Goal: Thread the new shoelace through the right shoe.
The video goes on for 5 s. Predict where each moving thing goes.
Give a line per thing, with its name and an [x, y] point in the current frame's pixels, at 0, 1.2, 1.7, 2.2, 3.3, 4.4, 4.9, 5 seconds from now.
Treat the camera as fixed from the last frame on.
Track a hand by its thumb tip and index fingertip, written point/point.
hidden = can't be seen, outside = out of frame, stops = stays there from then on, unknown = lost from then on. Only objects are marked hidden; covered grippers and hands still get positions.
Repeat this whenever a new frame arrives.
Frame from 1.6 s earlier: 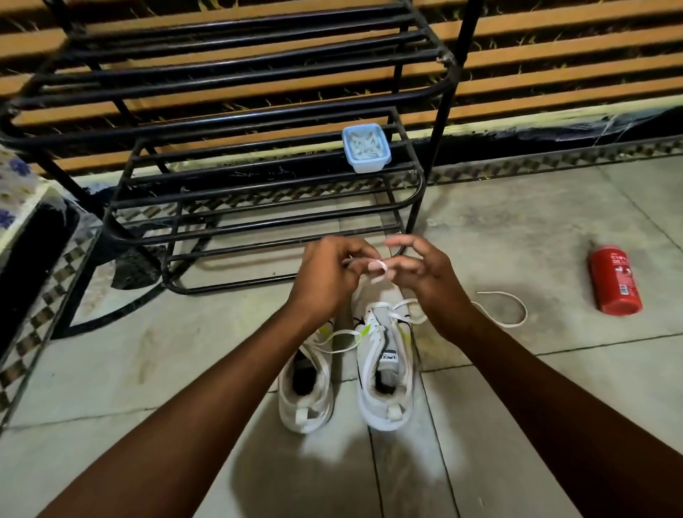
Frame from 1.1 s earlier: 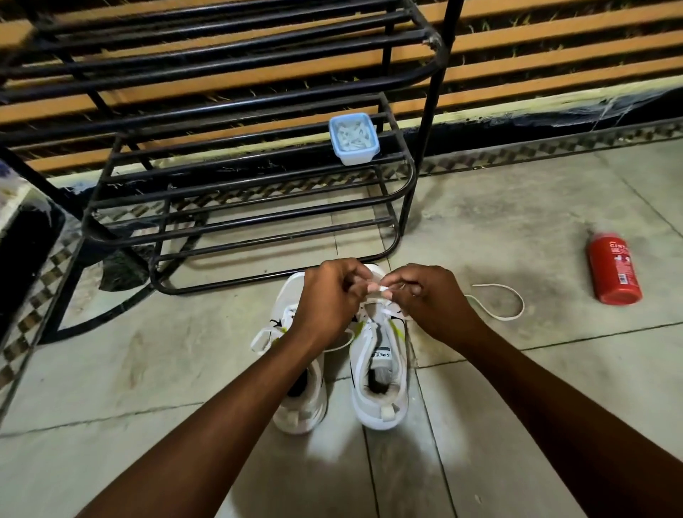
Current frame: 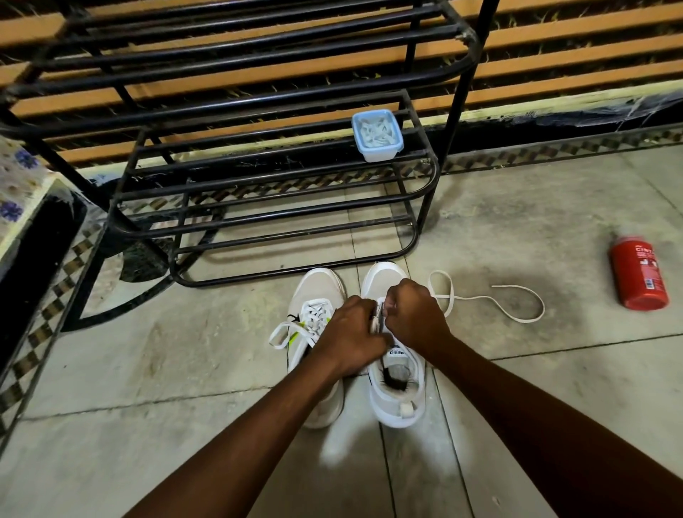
white shoelace: [435, 290] [406, 307] [421, 299] [410, 299] [401, 303] [396, 304] [387, 302] [388, 307]
white sneaker with neon accents: [394, 352] [397, 349] [403, 346] [400, 347] [405, 349] [407, 371] stops
left hand: [392, 339]/[385, 318] [387, 306]/[377, 302] [375, 300]/[375, 303] [327, 226]/[331, 235] [361, 299]/[366, 292] [371, 279]/[368, 279] [362, 236]/[359, 237] [363, 231]/[363, 230]
right hand: [391, 310]/[392, 315] [405, 310]/[410, 303] [401, 348]/[401, 327] [401, 350]/[398, 326] [400, 348]/[395, 329] [440, 306]/[432, 277] [437, 304]/[432, 298] [438, 296]/[433, 293]

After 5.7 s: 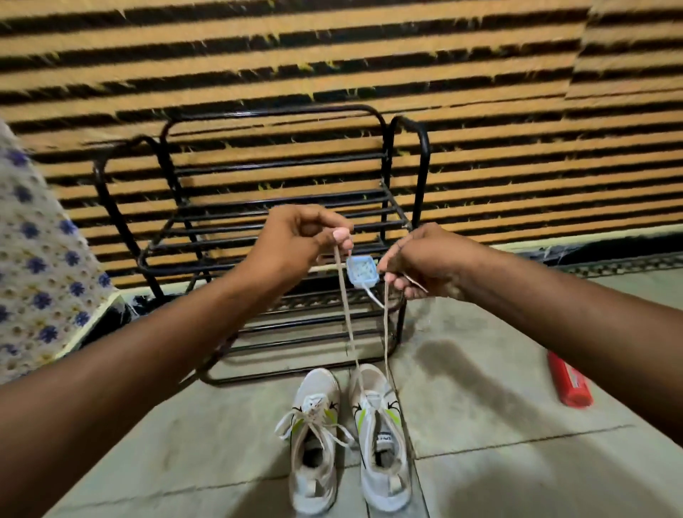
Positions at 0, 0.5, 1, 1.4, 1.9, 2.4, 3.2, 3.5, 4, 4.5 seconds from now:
white shoelace: [369, 358] [362, 317] [359, 305] [363, 301] [362, 334] [379, 388] [375, 400] [379, 392] [393, 380] [385, 391]
left hand: [343, 232]/[348, 232] [336, 169]/[330, 157] [324, 124]/[330, 121] [317, 105]/[320, 99] [324, 126]/[327, 125] [342, 318]/[357, 327] [369, 415]/[364, 389] [369, 417]/[367, 390] [371, 405]/[362, 388] [350, 283]/[351, 273]
right hand: [389, 268]/[382, 273] [373, 226]/[369, 235] [352, 216]/[351, 227] [355, 213]/[354, 231] [382, 221]/[377, 237] [408, 309]/[404, 320] [394, 395]/[387, 390] [403, 384]/[401, 385] [403, 364]/[402, 367] [399, 270]/[392, 279]

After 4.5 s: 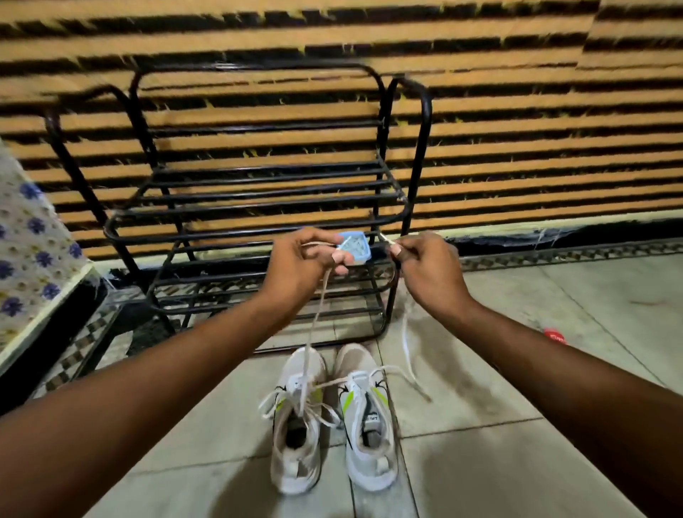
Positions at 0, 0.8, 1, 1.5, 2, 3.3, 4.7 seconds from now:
white shoelace: [374, 372] [357, 280] [359, 282] [358, 282] [361, 284] [383, 373] [357, 382]
left hand: [339, 256]/[341, 245] [338, 122]/[337, 119] [343, 127]/[342, 122] [339, 125]/[339, 120] [350, 124]/[350, 118] [345, 240]/[346, 243] [359, 394]/[350, 398]
right hand: [394, 243]/[385, 253] [367, 130]/[365, 133] [359, 131]/[357, 134] [368, 117]/[364, 113] [368, 117]/[362, 112] [425, 247]/[422, 255] [366, 382]/[359, 385]

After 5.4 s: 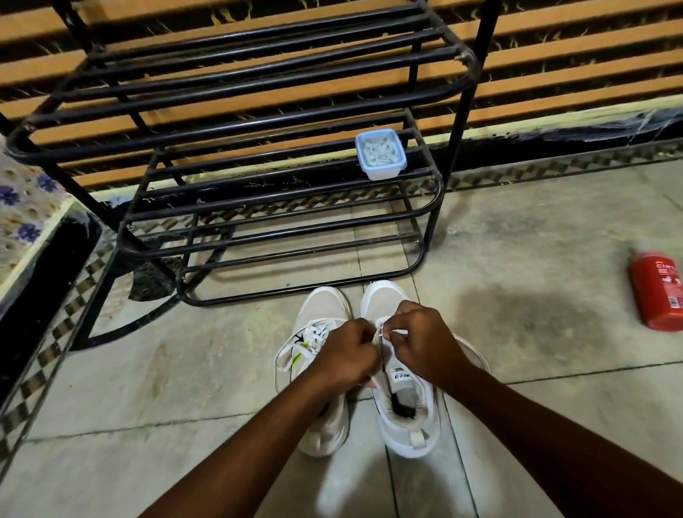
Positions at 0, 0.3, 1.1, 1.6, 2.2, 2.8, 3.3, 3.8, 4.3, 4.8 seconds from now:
white shoelace: [384, 329] [384, 330] [399, 327] [373, 329] [374, 331] [381, 327] [386, 329] [391, 329] [386, 329] [380, 310]
left hand: [372, 361]/[383, 347] [379, 355]/[383, 347] [361, 331]/[372, 329] [317, 253]/[321, 248] [357, 263]/[357, 282] [366, 277]/[372, 295] [368, 321]/[364, 326] [378, 325]/[370, 328] [378, 326]/[376, 313] [391, 273]/[388, 270]
right hand: [395, 336]/[386, 338] [391, 332]/[379, 332] [408, 367]/[417, 356] [402, 369]/[417, 355] [403, 369]/[418, 358] [404, 368]/[421, 360] [402, 368]/[419, 362] [403, 367]/[419, 362] [402, 366]/[421, 367] [385, 312]/[383, 290]

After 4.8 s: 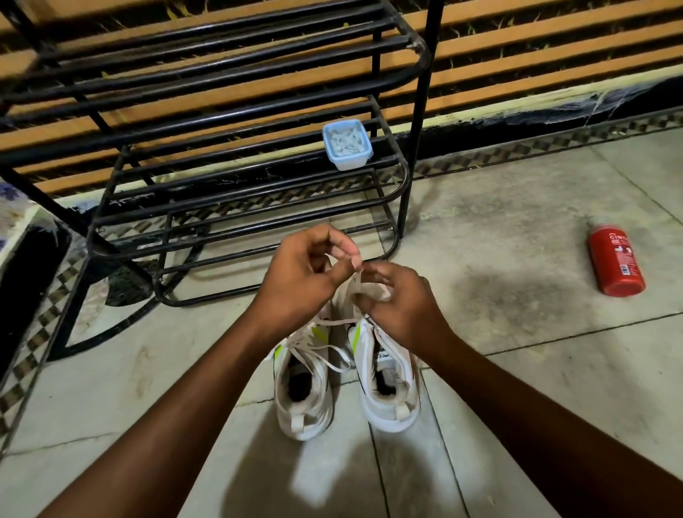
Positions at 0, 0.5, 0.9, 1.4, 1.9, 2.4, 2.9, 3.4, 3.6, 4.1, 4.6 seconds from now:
white shoelace: [352, 294] [325, 246] [346, 267] [356, 300] [370, 294] [373, 296] [375, 297] [379, 303] stops
left hand: [359, 258]/[356, 254] [250, 260]/[254, 258] [216, 309]/[223, 307] [321, 302]/[319, 307] [369, 310]/[366, 312] [374, 308]/[369, 309] [372, 306]/[371, 308] [380, 316]/[372, 309] [380, 315]/[373, 311] [375, 319]/[373, 305] [372, 328]/[360, 308]
right hand: [359, 296]/[355, 275] [380, 232]/[375, 236] [386, 250]/[382, 258] [375, 299]/[383, 272] [385, 339]/[380, 325] [402, 334]/[391, 313] [399, 334]/[391, 314] [394, 332]/[390, 313] [403, 314]/[395, 309] [387, 313]/[389, 312] [398, 306]/[400, 306]

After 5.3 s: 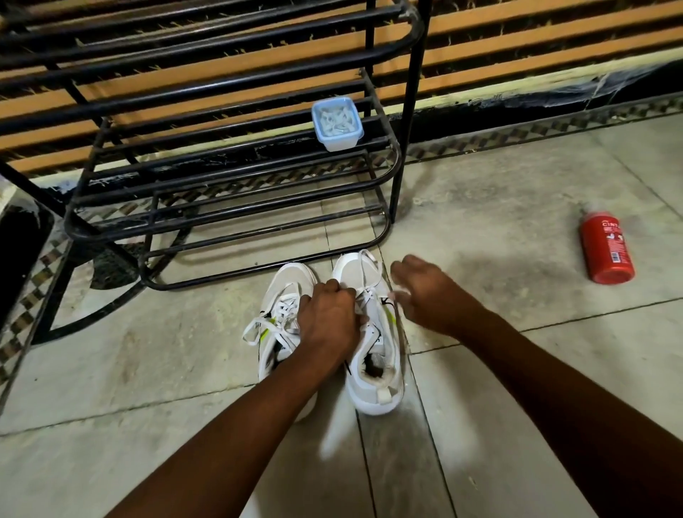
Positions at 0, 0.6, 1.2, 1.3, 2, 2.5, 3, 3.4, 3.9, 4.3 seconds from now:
white shoelace: [379, 286] [383, 296] [394, 302] [387, 301] [389, 290] [395, 247] [362, 261] [389, 253] [382, 285] [365, 294]
left hand: [363, 311]/[351, 296] [364, 311]/[350, 303] [365, 311]/[350, 301] [364, 312]/[350, 302] [363, 311]/[351, 298] [390, 255]/[392, 247] [323, 247]/[327, 246] [378, 253]/[381, 257] [375, 332]/[365, 300] [350, 322]/[347, 323]
right hand: [393, 286]/[397, 284] [403, 275]/[410, 279] [415, 277]/[420, 284] [406, 313]/[405, 313] [396, 280]/[395, 287] [423, 236]/[416, 235] [466, 307]/[459, 310] [445, 293]/[445, 305] [397, 294]/[405, 289] [366, 301]/[373, 295]

